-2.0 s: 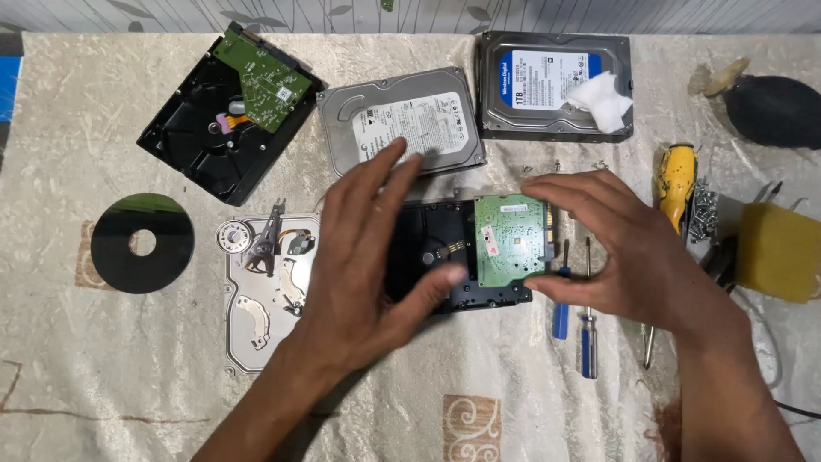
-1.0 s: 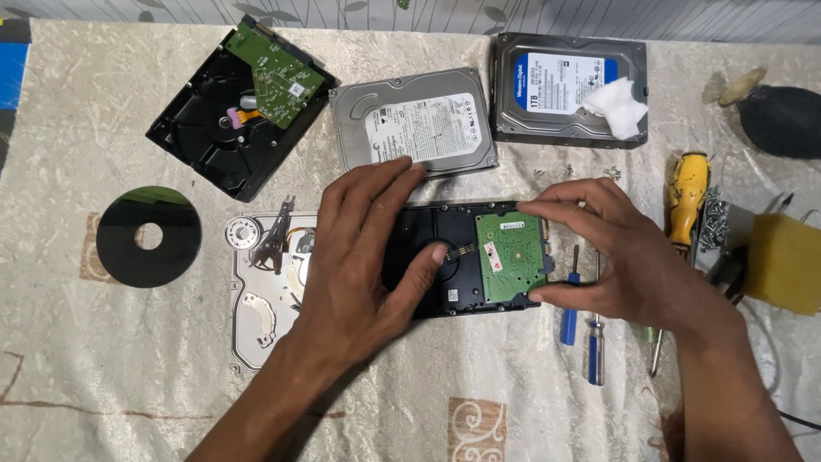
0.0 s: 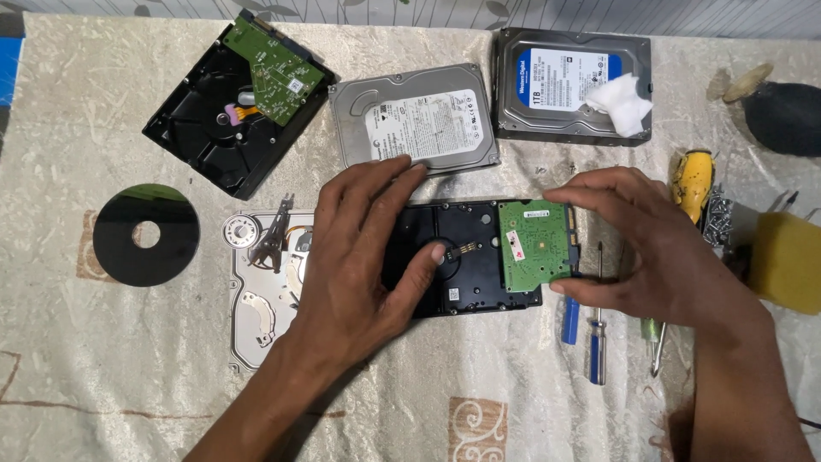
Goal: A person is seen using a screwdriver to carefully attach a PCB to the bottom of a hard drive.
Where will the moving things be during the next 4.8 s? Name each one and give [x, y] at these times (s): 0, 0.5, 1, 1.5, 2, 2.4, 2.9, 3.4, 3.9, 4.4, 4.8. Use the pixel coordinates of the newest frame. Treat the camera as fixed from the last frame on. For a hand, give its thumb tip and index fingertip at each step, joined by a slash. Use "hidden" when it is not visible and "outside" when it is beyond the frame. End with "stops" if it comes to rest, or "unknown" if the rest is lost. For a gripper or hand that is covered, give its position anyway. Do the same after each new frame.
small green circuit board: [536, 244] [512, 263] [505, 257] [504, 256] [507, 258] [509, 259] [502, 247] stops
left hand: [439, 242]/[419, 168] [438, 242]/[419, 169] [439, 242]/[424, 171] [439, 242]/[424, 175] [438, 243]/[426, 175] [441, 243]/[426, 176] [439, 243]/[425, 177] [439, 243]/[425, 177] [458, 264]/[440, 187] [480, 288]/[474, 225] [481, 285]/[476, 225]
right hand: [560, 295]/[552, 199] [540, 311]/[525, 214] [533, 308]/[519, 211] [532, 311]/[522, 204] [536, 310]/[521, 213] [539, 312]/[523, 212] [527, 298]/[521, 203] stops

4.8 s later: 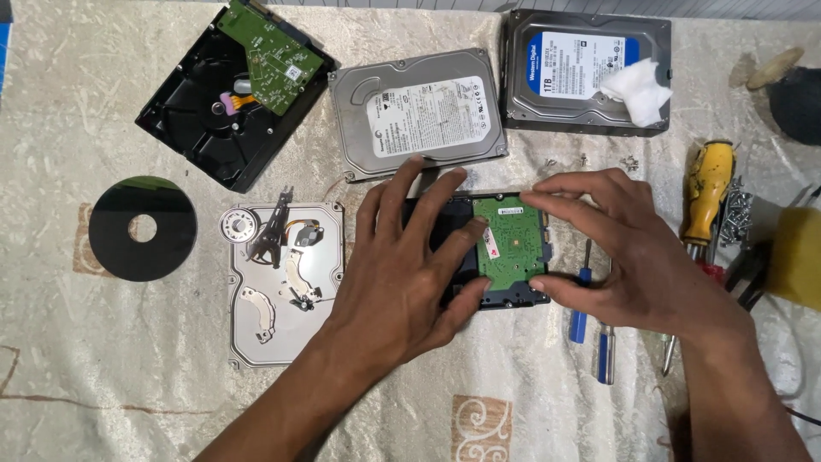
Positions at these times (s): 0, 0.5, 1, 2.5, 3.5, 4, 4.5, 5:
small green circuit board: [509, 243] [510, 244] [509, 243] [510, 243] [512, 243] [513, 245] [512, 246] [527, 265]
left hand: [486, 283]/[481, 220] [482, 274]/[488, 213] [482, 281]/[489, 222] [480, 296]/[491, 253] [480, 285]/[490, 240] [464, 288]/[484, 241] [472, 287]/[485, 256] [475, 279]/[492, 242]
right hand: [536, 290]/[527, 200] [520, 285]/[523, 190] [511, 291]/[514, 193] [546, 279]/[505, 259] [543, 272]/[510, 249] [555, 264]/[518, 250] [551, 272]/[512, 252] [715, 211]/[696, 204]

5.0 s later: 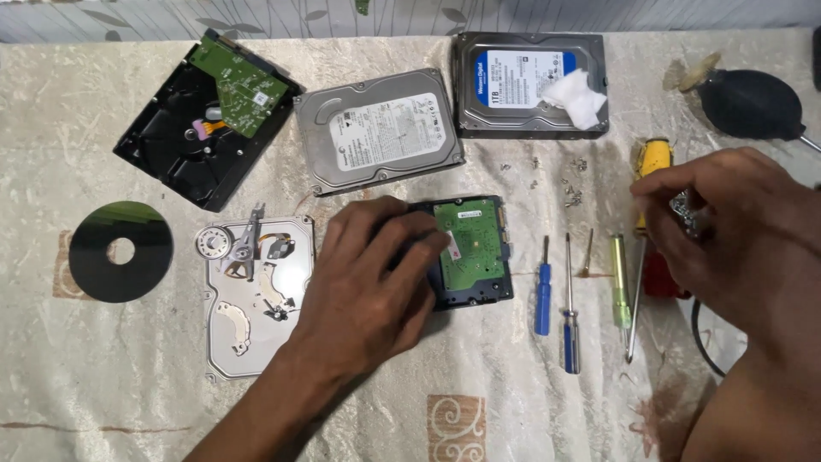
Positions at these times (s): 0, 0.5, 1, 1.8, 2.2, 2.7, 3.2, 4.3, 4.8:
screwdriver with translucent dark blue handle: [570, 305] [570, 305] [590, 308] [606, 281] [645, 265] [700, 204] [659, 290] [624, 295] [614, 295]
tiny silver screw: hidden hidden hidden hidden hidden [502, 196] [495, 249] [485, 251] [488, 250]
left hand: [432, 276]/[442, 239] [529, 227]/[518, 205] [599, 155]/[567, 178] [584, 150]/[565, 186] [611, 147]/[570, 182] [506, 193]/[501, 184] [491, 247]/[496, 242] [482, 256]/[485, 237] [484, 258]/[485, 237]
right hand: [650, 200]/[634, 196] [564, 314]/[639, 343] [587, 330]/[640, 349] [613, 313]/[670, 325] [657, 288]/[665, 276] [729, 220]/[753, 189] [692, 301]/[700, 278] [638, 300]/[637, 292] [612, 312]/[631, 276]

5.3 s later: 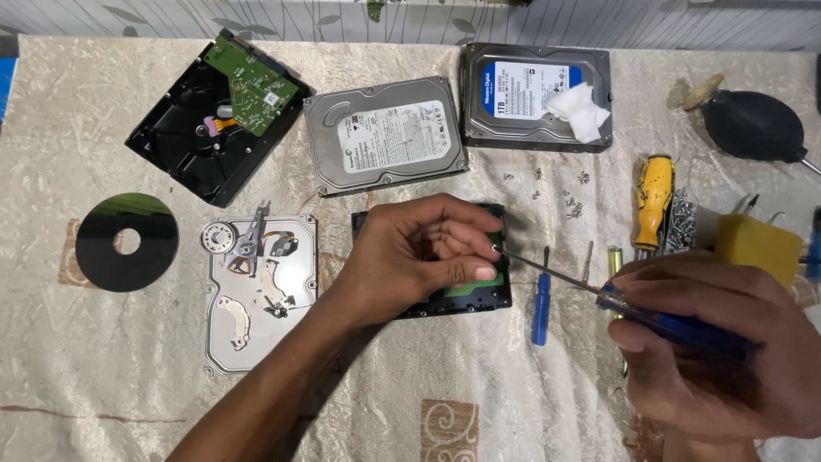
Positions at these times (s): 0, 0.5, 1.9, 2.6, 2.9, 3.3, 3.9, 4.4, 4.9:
screwdriver with translucent dark blue handle: [618, 305] [572, 225] [642, 211] [616, 304] [593, 305] [571, 318] [570, 315] [574, 325] [566, 344]
tiny silver screw: [495, 248] hidden hidden [453, 247] [454, 250] [448, 247] [441, 245] [446, 255] [446, 252]
left hand: [492, 278]/[497, 229] [460, 313]/[461, 278] [495, 238]/[505, 245] [450, 259]/[453, 228] [450, 263]/[455, 237] [446, 258]/[451, 236] [437, 257]/[435, 232] [448, 264]/[442, 239] [450, 265]/[442, 237]
right hand: [618, 314]/[634, 288] [563, 227]/[595, 200] [646, 198]/[688, 189] [634, 299]/[684, 298] [601, 320]/[643, 308] [593, 368]/[598, 322] [569, 348]/[587, 334] [593, 360]/[587, 353] [548, 373]/[566, 340]

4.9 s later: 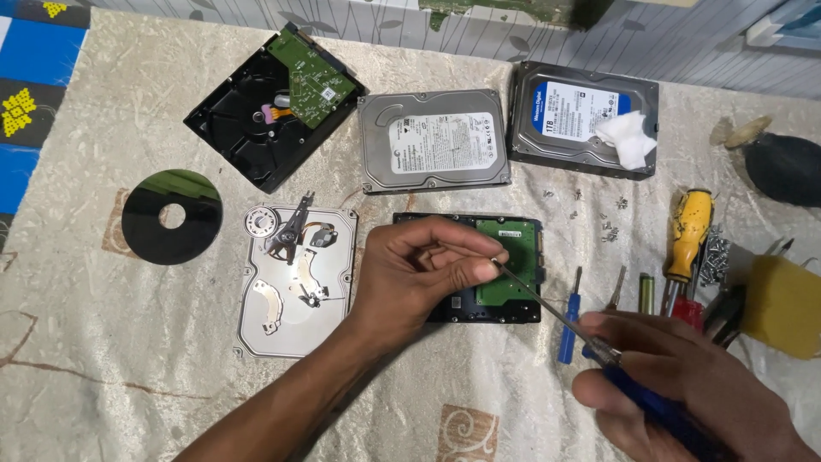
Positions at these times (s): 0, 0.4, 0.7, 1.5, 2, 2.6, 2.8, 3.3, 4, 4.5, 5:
screwdriver with translucent dark blue handle: [605, 362] [630, 351] [633, 282] [554, 251] [544, 255] [525, 251] [540, 257] [541, 252] [540, 250] [529, 248] [526, 242]
tiny silver screw: [494, 261] [512, 266] [516, 258] [481, 251] [480, 253] hidden hidden hidden hidden hidden hidden
left hand: [496, 273]/[492, 245] [508, 302]/[513, 248] [454, 244]/[468, 226] [484, 284]/[480, 234] [485, 284]/[481, 231] [483, 263]/[510, 225] [533, 272]/[529, 247] [536, 288]/[532, 244] [522, 273]/[507, 252] [519, 280]/[510, 251] [520, 283]/[512, 248]
right hand: [585, 389]/[606, 359] [686, 398]/[631, 340] [643, 269]/[677, 271] [545, 248]/[576, 231] [529, 250]/[557, 239] [556, 246]/[559, 213] [515, 253]/[572, 242] [510, 253]/[561, 238] [566, 286]/[543, 268] [504, 255]/[552, 227] [500, 252]/[532, 226]

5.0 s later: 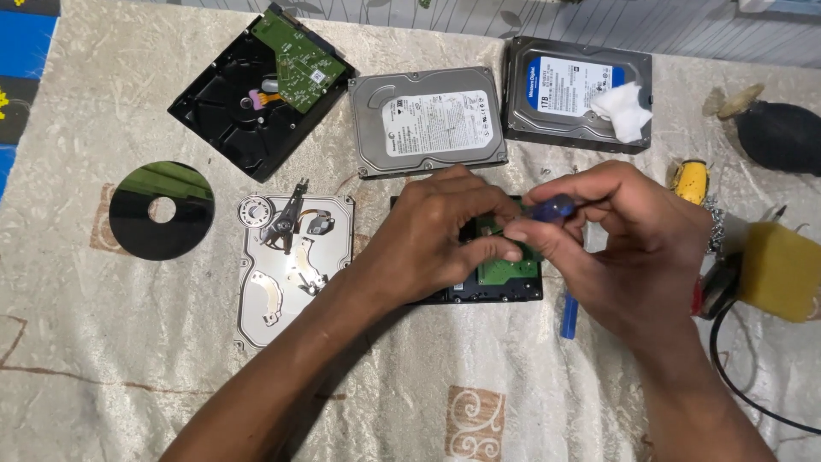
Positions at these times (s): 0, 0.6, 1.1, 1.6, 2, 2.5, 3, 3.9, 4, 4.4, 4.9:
screwdriver with translucent dark blue handle: [531, 216] [526, 227] [580, 211] [767, 156] [786, 156] [764, 157] [757, 157] [751, 211] [733, 221] [666, 244] [649, 248]
tiny silver screw: hidden hidden hidden hidden hidden hidden hidden [550, 202] [532, 208] [523, 225] [524, 228]
left hand: [526, 258]/[516, 224] [488, 262]/[502, 218] [486, 265]/[503, 219] [617, 212]/[609, 199] [656, 174]/[627, 189] [619, 194]/[614, 185] [626, 196]/[603, 205] [544, 208]/[555, 184] [527, 218]/[532, 188] [524, 238]/[521, 209] [523, 237]/[518, 209]
right hand: [504, 227]/[537, 199] [513, 240]/[528, 217] [592, 229]/[605, 206] [780, 130]/[812, 131] [796, 127]/outside [770, 128]/[799, 127] [763, 130]/[796, 126] outside outside [732, 249]/[759, 236] [690, 244]/[736, 235]

